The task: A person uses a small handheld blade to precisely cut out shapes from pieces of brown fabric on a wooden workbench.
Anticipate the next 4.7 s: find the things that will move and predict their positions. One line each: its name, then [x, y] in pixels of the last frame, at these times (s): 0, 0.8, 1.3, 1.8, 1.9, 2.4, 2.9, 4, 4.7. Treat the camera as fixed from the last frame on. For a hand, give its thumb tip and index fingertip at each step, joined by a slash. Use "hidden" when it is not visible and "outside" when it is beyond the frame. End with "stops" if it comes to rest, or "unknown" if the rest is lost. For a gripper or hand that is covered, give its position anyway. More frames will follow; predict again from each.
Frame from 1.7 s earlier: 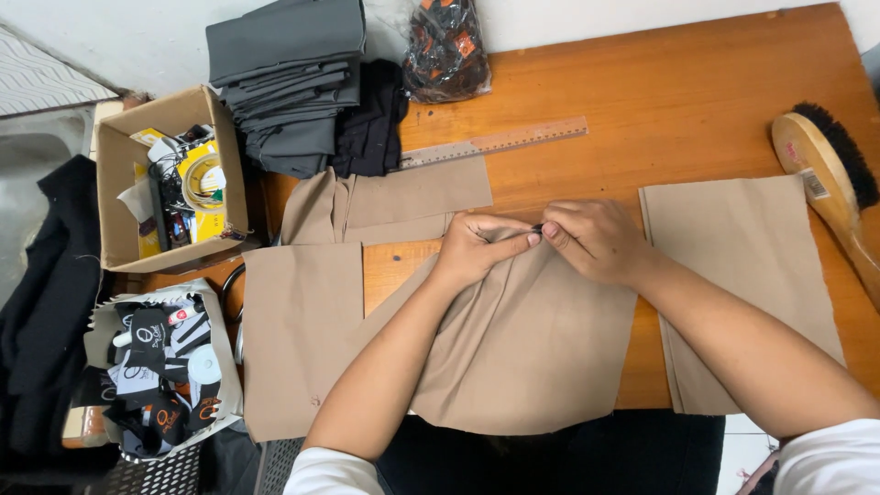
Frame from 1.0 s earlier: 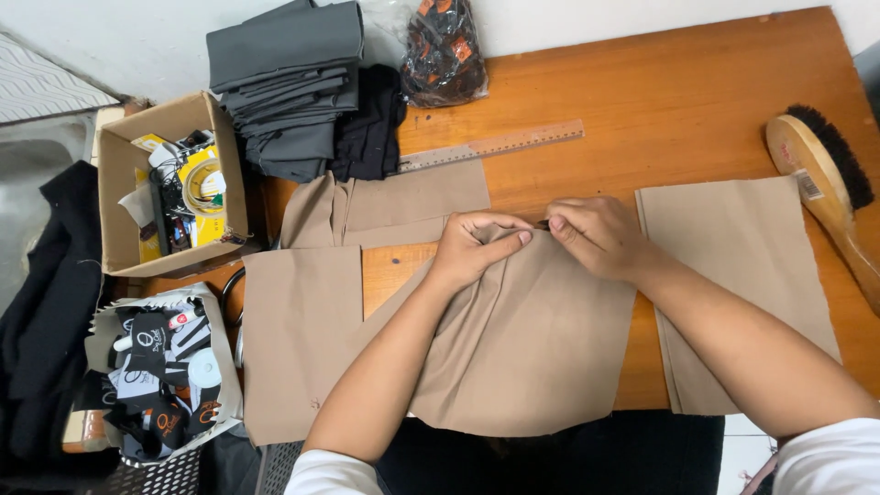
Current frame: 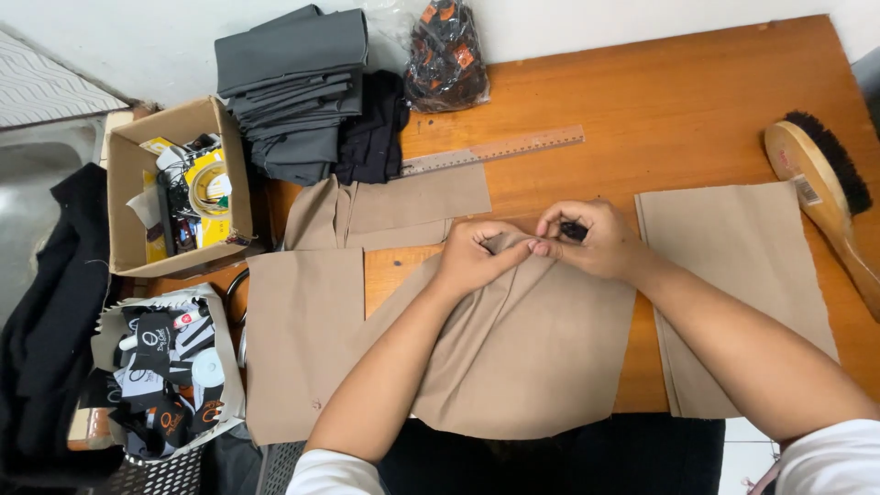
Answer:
brown fabric piece with curved edge: [523, 341] [525, 343] [517, 333] [533, 332] [533, 335] [533, 329] stops
small black cutting blade: [572, 231] [568, 231] [568, 237] [592, 220] [593, 218] [592, 197] [580, 222] [593, 199] [581, 215]
left hand: [539, 244]/[532, 242] [526, 263]/[527, 247] [485, 241]/[481, 216] [508, 252]/[491, 216] [516, 266]/[512, 216] [499, 224]/[494, 216] [503, 220]/[509, 202] [522, 243]/[506, 224] [523, 238]/[504, 223]
right hand: [531, 247]/[540, 235] [525, 278]/[533, 232] [532, 246]/[534, 246] [555, 235]/[557, 231] [554, 231]/[558, 229] [564, 199]/[561, 215] [543, 242]/[542, 228] [563, 192]/[556, 211] [547, 228]/[550, 226]

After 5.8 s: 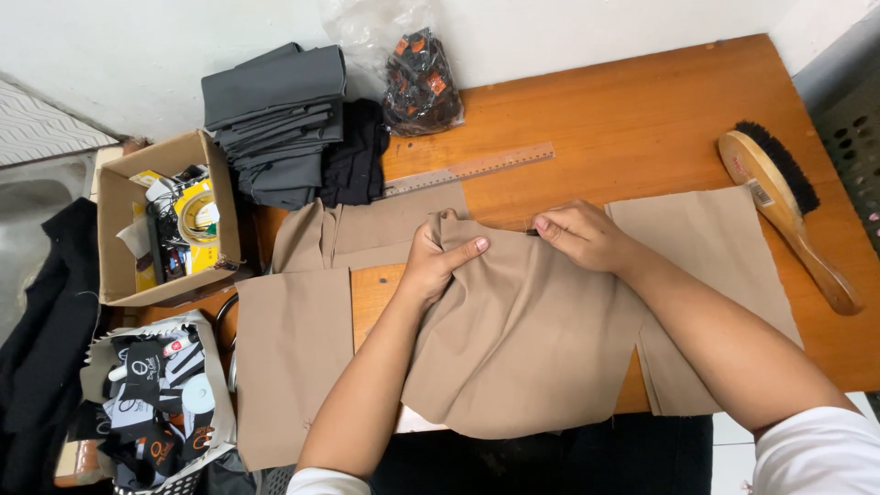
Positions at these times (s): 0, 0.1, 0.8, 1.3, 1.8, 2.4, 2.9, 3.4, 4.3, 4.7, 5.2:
left hand: [487, 242]/[470, 235] [488, 243]/[468, 237] [488, 243]/[464, 240] [490, 241]/[462, 240] [489, 240]/[461, 240] [488, 240]/[456, 242] [491, 241]/[458, 247] stops

